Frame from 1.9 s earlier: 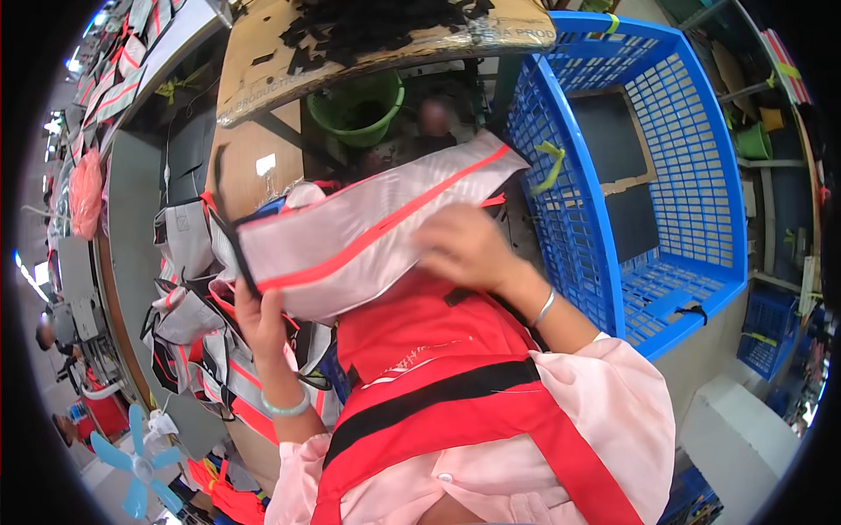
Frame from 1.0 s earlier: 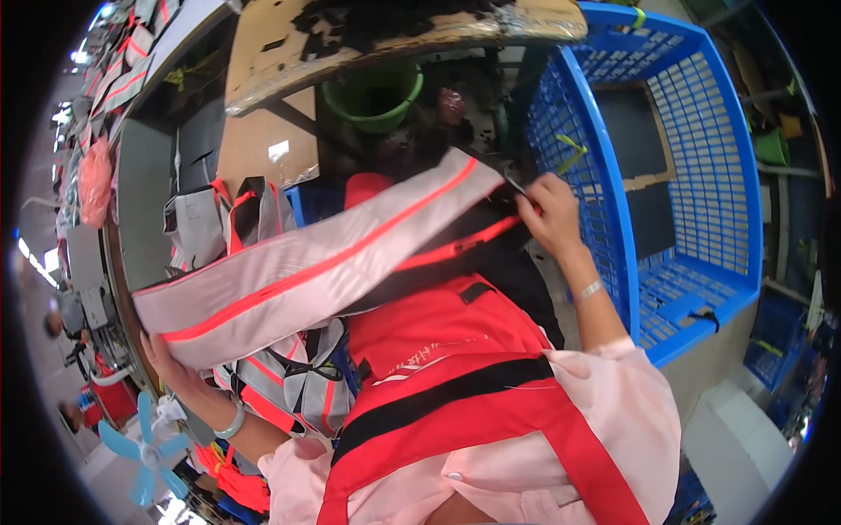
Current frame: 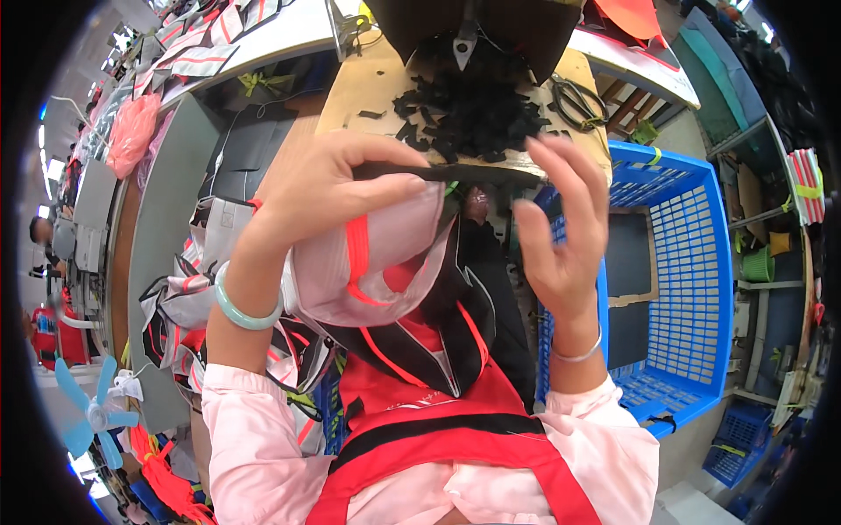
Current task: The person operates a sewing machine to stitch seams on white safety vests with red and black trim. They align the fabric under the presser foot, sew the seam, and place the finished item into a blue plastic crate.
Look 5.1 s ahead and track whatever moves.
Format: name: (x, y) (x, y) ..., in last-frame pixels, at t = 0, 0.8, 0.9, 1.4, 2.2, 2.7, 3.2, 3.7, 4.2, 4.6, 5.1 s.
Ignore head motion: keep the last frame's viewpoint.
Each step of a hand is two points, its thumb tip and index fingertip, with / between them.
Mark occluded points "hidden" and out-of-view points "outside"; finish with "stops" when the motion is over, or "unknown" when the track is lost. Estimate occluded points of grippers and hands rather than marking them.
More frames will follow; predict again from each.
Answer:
grey vest with red stripe and black trim: (388, 269) (399, 218) (400, 218) (399, 218) (401, 201) (400, 252) (474, 331) (475, 321) (468, 238) (465, 216) (464, 204)
grey vest with red stripe and black trim: hidden hidden hidden hidden hidden hidden (411, 250) (418, 245) (379, 205) (379, 181) (380, 175)
left hand: (412, 188)/(418, 173) (445, 99)/(444, 97) (442, 98)/(442, 97) (442, 92)/(442, 89) (434, 77)/(435, 76) (419, 173)/(423, 161) (456, 314)/(457, 311) (436, 270)/(435, 266) (428, 130)/(433, 138) (431, 86)/(438, 90) (433, 75)/(439, 77)
right hand: (526, 199)/(538, 156) (483, 96)/(484, 100) (481, 93)/(482, 99) (482, 88)/(481, 93) (509, 67)/(498, 71) (425, 218)/(411, 207) (519, 288)/(525, 247) (482, 280)/(481, 266) (481, 148)/(475, 152) (479, 105)/(474, 113) (479, 91)/(474, 98)

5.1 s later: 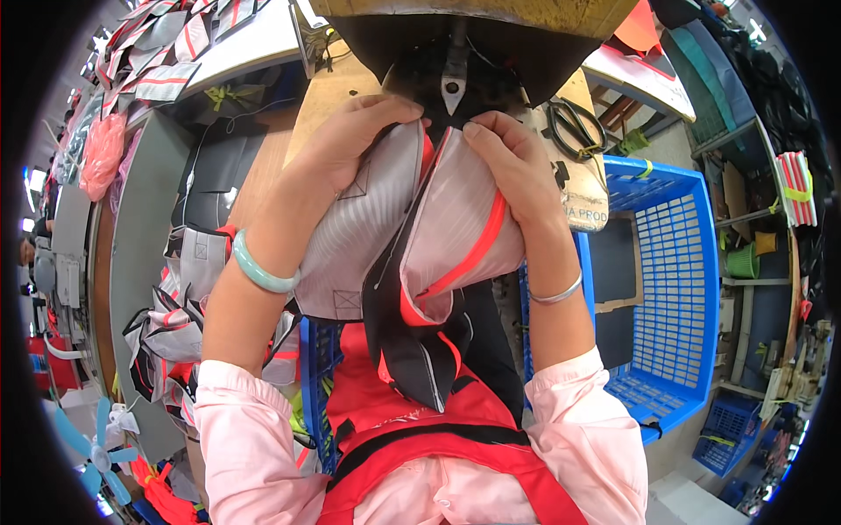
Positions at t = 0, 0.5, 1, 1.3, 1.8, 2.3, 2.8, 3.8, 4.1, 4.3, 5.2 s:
grey vest with red stripe and black trim: (449, 243) (462, 236) (544, 365) (677, 333) (694, 333) (606, 326) stops
grey vest with red stripe and black trim: (357, 230) (357, 222) (376, 298) (382, 315) (393, 313) (399, 311) (388, 311) (382, 267) (383, 245) (383, 236) (385, 225)
large blue plastic crate: (637, 291) (637, 291) (637, 291) (637, 291) (637, 291) (629, 303) (628, 313) (630, 297) stops
left hand: (416, 109)/(423, 108) (396, 100)/(404, 100) (362, 265)/(368, 262) (375, 296)/(380, 291) (386, 303)/(384, 300) (395, 296)/(395, 291) (375, 270)/(373, 266) (430, 183)/(428, 174) (428, 150)/(426, 146) (431, 134)/(432, 138) (426, 117)/(430, 119)
right hand: (470, 129)/(463, 134) (491, 122)/(482, 129) (712, 387)/(694, 383) unknown

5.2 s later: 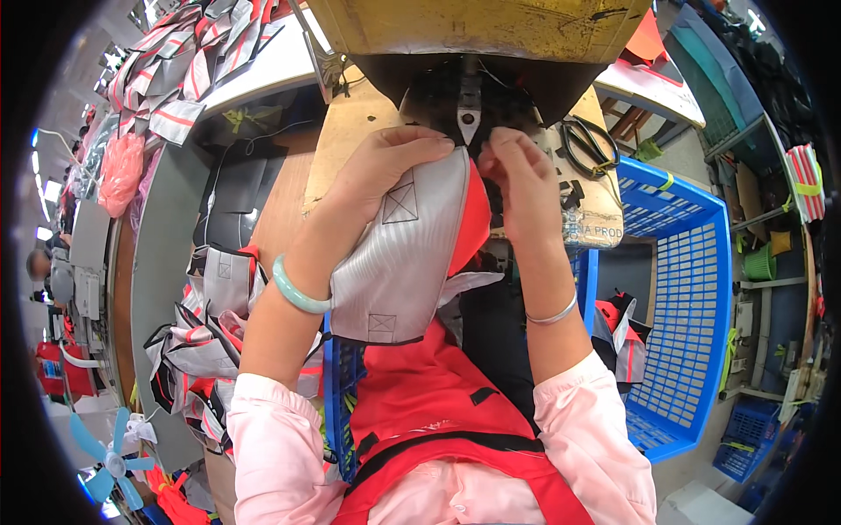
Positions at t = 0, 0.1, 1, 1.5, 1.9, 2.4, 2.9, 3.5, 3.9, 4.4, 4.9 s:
grey vest with red stripe and black trim: (407, 249) (407, 252) (453, 322) (464, 324) (449, 285) (444, 263) (443, 252) (451, 323) (449, 383) (417, 347) (433, 308)
left hand: (443, 144)/(447, 145) (440, 150)/(445, 152) (477, 332)/(480, 319) (441, 267)/(441, 261) (429, 175)/(440, 178) (427, 139)/(435, 141) (422, 134)/(427, 123) (421, 256)/(424, 243) (466, 330)/(473, 315) (428, 236)/(421, 219) (449, 199)/(447, 186)
right hand: (502, 134)/(490, 136) (515, 145)/(509, 133) (482, 343)/(492, 318) (502, 273)/(495, 262) (492, 192)/(487, 201) (485, 158)/(479, 170) (488, 147)/(482, 157) (529, 317)/(523, 309) (459, 384)/(453, 322) (434, 340)/(443, 324) (478, 187)/(476, 186)

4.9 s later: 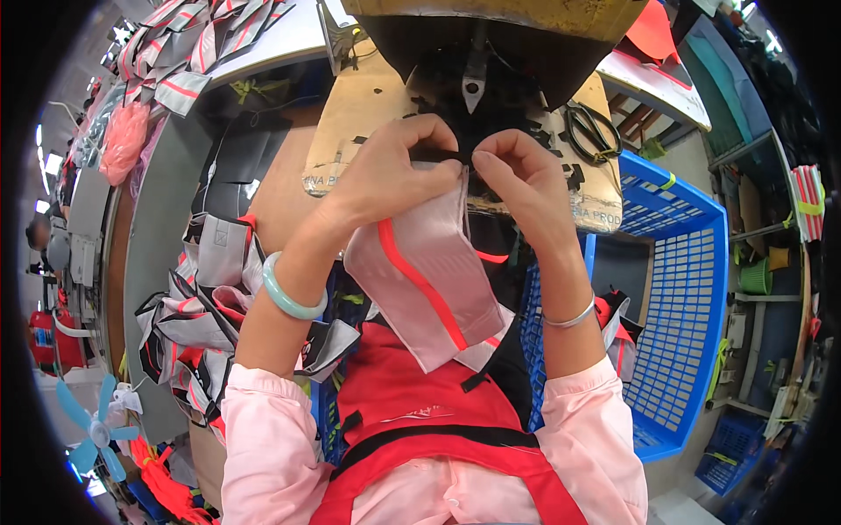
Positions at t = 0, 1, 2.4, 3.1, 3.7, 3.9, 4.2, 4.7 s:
grey vest with red stripe and black trim: (427, 276) (432, 239) (464, 353) (450, 258) (441, 223) (441, 223) (443, 218) (454, 234)
left hand: (450, 167)/(449, 155) (455, 124)/(456, 119) (470, 279)/(475, 273) (439, 172)/(432, 172) (433, 120)/(435, 123) (432, 118)/(434, 121) (430, 110)/(433, 119) (430, 146)/(431, 147)
right hand: (480, 157)/(478, 157) (489, 117)/(479, 122) (490, 293)/(489, 262) (499, 194)/(497, 187) (490, 143)/(484, 145) (492, 137)/(486, 140) (494, 130)/(488, 132) (506, 196)/(497, 191)

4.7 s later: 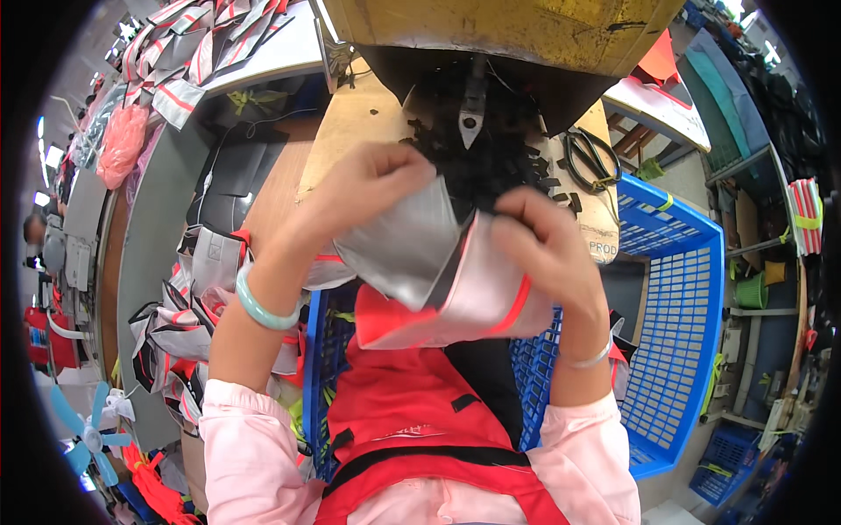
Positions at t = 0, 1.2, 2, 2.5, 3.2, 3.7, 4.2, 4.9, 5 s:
grey vest with red stripe and black trim: (447, 269) (432, 299) (447, 285) (441, 310) (476, 390) (441, 380) stops
grey vest with red stripe and black trim: hidden hidden hidden hidden (281, 365) (281, 365) (284, 325) (128, 435) (108, 422)
pile of grey and red vests: (184, 328) (184, 328) (184, 328) (184, 328) (184, 328) (184, 328) (184, 328) outside outside
left hand: (424, 176)/(425, 175) (450, 167)/(446, 161) (451, 149)/(449, 147) (449, 197)/(452, 188) (470, 361)/(464, 353) (294, 378)/(284, 368) (264, 367)/(283, 348) (120, 451)/(110, 429) (108, 444)/(96, 422)
right hand: (502, 233)/(493, 225) (483, 161)/(477, 170) (487, 145)/(477, 151) (495, 223)/(493, 194) (523, 374)/(533, 340) (492, 386)/(490, 384) (526, 393)/(524, 383) (526, 370)/(526, 360) (520, 375)/(520, 363)

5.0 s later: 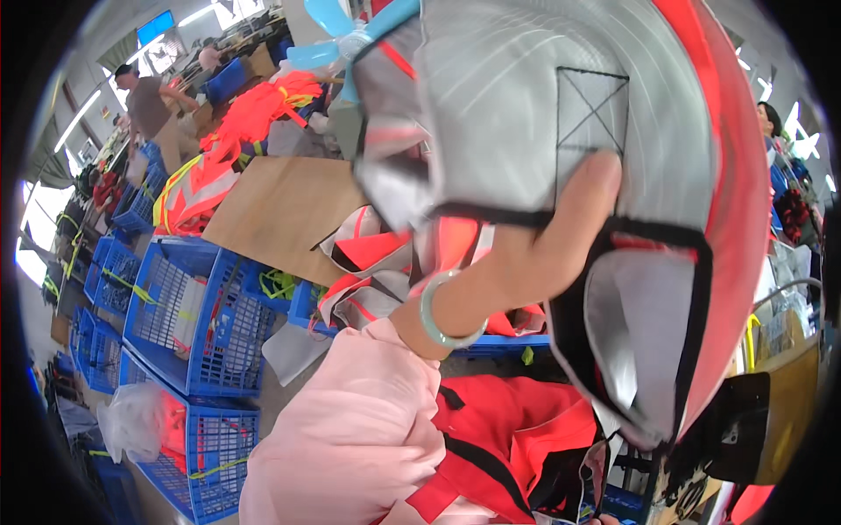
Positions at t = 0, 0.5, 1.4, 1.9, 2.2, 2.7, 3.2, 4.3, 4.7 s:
grey vest with red stripe and black trim: (565, 472) (575, 451) (572, 485) (608, 514) (619, 495) (630, 474) (636, 467) (547, 479) (535, 468)
grey vest with red stripe and black trim: (605, 197) (582, 266) (542, 332) (602, 440) (625, 412) (652, 399) (660, 393) (609, 411) (602, 434)
pile of grey and red vests: (407, 249) (457, 263) (605, 287) stops
left hand: (577, 178)/(581, 154) (568, 191)/(557, 200) (577, 489)/(578, 484) (658, 463)/(658, 456) (686, 443)/(683, 435) (710, 425)/(704, 418) (714, 418)/(709, 410) (681, 405)/(680, 402) (667, 449)/(666, 447)
right hand: (592, 521)/(594, 517) (583, 492)/(587, 487) (593, 498)/(595, 496) (656, 493)/(657, 491) (684, 470)/(681, 465) (704, 453)/(698, 450) (708, 449)/(702, 445) (546, 496)/(553, 492) (607, 454)/(631, 447)

